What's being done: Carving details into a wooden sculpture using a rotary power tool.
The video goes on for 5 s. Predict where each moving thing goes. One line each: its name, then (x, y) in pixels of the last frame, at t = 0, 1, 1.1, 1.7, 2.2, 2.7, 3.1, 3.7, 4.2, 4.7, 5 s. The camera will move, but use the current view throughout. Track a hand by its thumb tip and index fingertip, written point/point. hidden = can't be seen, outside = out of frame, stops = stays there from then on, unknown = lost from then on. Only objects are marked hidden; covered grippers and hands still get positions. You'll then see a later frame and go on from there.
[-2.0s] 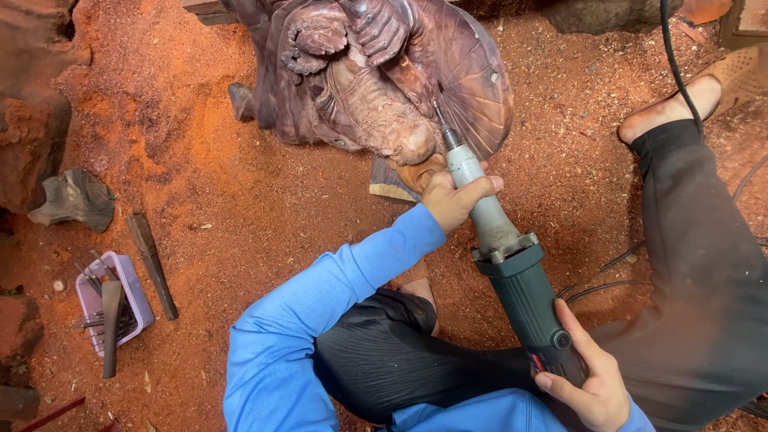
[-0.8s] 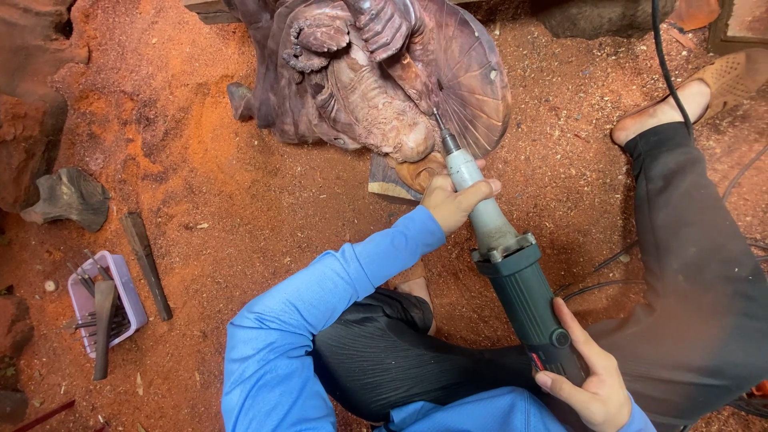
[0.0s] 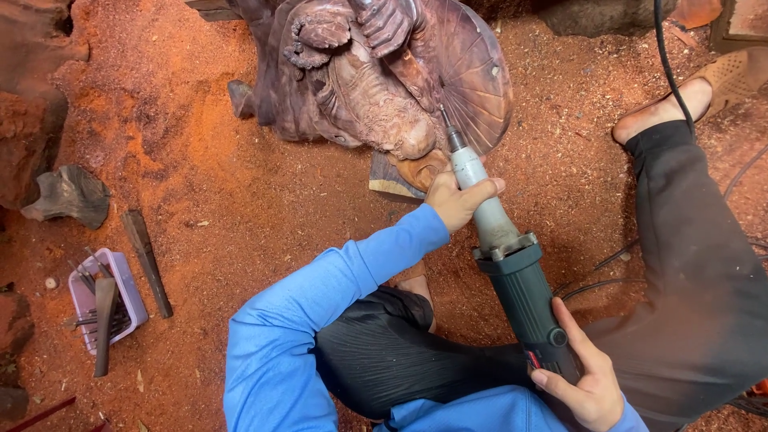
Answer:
left hand: (499, 183)/(488, 162) (494, 186)/(487, 161) (494, 186)/(487, 160) (493, 184)/(486, 161) (496, 183)/(481, 182) (497, 183)/(481, 183) (497, 179)/(481, 181) (493, 176)/(483, 176) (492, 184)/(488, 164) (500, 190)/(499, 180) (497, 185)/(503, 178)
right hand: (535, 374)/(560, 301) (532, 375)/(556, 304) (532, 374)/(556, 303) (531, 375)/(557, 304) (525, 372)/(554, 301) (522, 367)/(552, 300) (521, 365)/(550, 299) (523, 364)/(550, 298) (525, 369)/(551, 302) (516, 372)/(546, 309) (512, 372)/(543, 310)

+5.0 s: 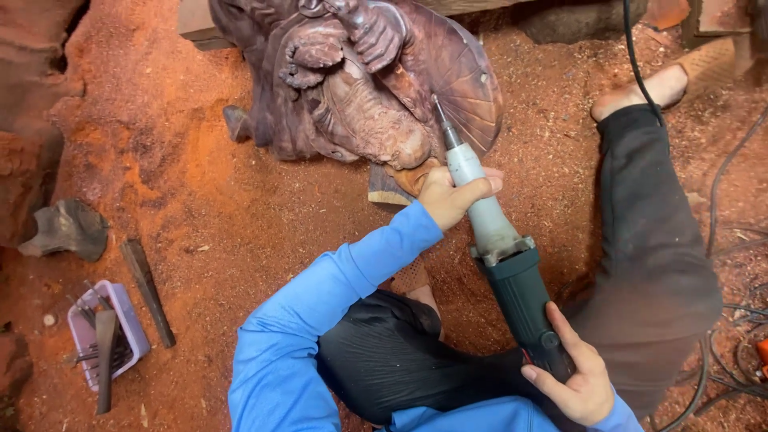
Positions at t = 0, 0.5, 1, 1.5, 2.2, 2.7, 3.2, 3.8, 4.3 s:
green and silver rotary grinder: (505, 257) (489, 215) (488, 214) (486, 214) (490, 211) (487, 213) (489, 215) (489, 214) (493, 233)
left hand: (495, 185)/(501, 178) (477, 136)/(475, 145) (476, 137)/(462, 151) (474, 140)/(464, 149) (477, 134)/(473, 144) (472, 141)/(460, 149) (475, 141)/(467, 149) (479, 140)/(463, 149) (488, 161)/(485, 159)
right hand: (528, 370)/(553, 305) (517, 334)/(539, 265) (517, 332)/(538, 263) (516, 332)/(538, 263) (517, 329)/(540, 261) (520, 332)/(541, 262) (521, 333)/(542, 264) (516, 333)/(539, 264) (509, 342)/(535, 281)

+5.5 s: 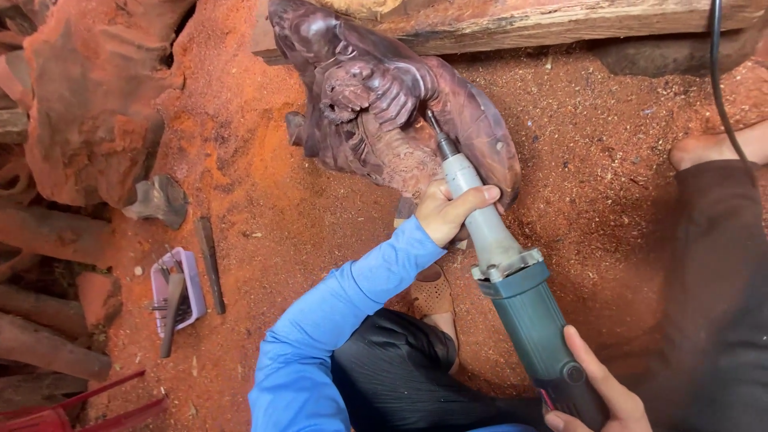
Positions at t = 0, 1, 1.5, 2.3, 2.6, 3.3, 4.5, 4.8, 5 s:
green and silver rotary grinder: (511, 275) (511, 275) (510, 276) (506, 303) (498, 280) stops
left hand: (495, 192)/(494, 206) (496, 191)/(492, 204) (496, 192)/(483, 208) (501, 226)/(472, 239) (488, 202)/(465, 213) (480, 206)/(470, 188) (480, 207)/(470, 201) (479, 209)/(469, 192) (478, 207)/(469, 190)
right hand: (544, 415)/(568, 331) (540, 415)/(569, 332) (538, 414)/(566, 333) (528, 420)/(554, 348) (525, 397)/(550, 325) (528, 391)/(552, 324) stops

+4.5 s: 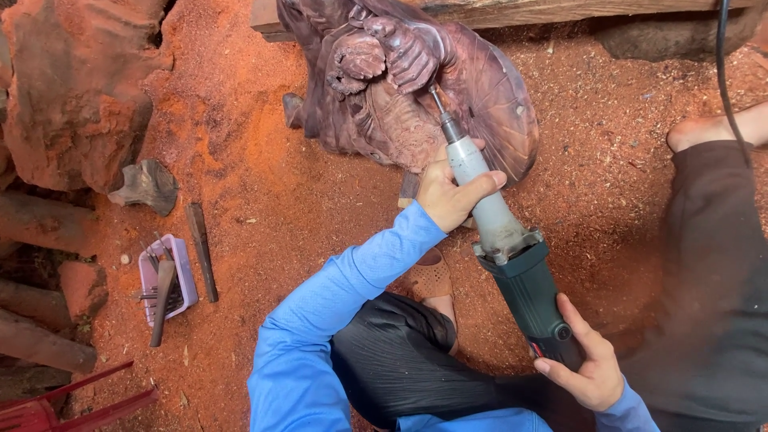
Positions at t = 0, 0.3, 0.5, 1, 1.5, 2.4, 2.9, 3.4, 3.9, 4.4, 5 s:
left hand: (499, 178)/(488, 173) (499, 179)/(487, 165) (498, 178)/(487, 162) (501, 172)/(486, 164) (501, 169)/(477, 187) (492, 174)/(489, 171) (491, 171)/(489, 153) (497, 176)/(492, 174) (498, 178)/(489, 150) (501, 172)/(474, 150) (505, 169)/(476, 151)
right hand: (540, 363)/(563, 298) (541, 365)/(563, 300) (539, 362)/(562, 297) (538, 362)/(562, 293) (535, 361)/(560, 293) (531, 360)/(548, 302) (534, 361)/(550, 302) (535, 362)/(553, 306) (533, 360)/(554, 301) (530, 354)/(559, 290) (533, 352)/(563, 289)

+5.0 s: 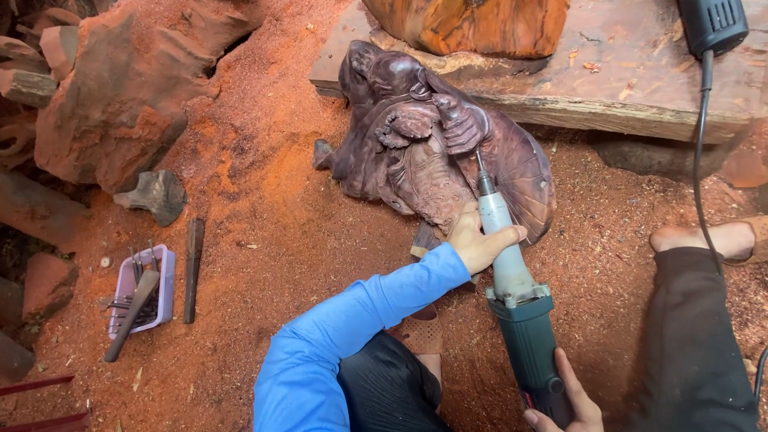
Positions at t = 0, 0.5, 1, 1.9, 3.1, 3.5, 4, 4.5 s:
green and silver rotary grinder: (520, 304) (519, 306) (514, 311) (432, 347) (369, 331) (366, 344) (420, 359) outside
left hand: (522, 230)/(496, 213) (520, 235)/(492, 209) (515, 241)/(498, 212) (426, 268)/(426, 260) (339, 264)/(340, 260) (342, 275)/(344, 273) (422, 293)/(424, 286) (365, 334)/(391, 325)
right hand: (525, 412)/(557, 353) (525, 415)/(557, 354) (524, 420)/(554, 360) (486, 408)/(493, 371) (446, 428)/(453, 368) (637, 364)/(653, 341) (465, 431)/(439, 381) outside

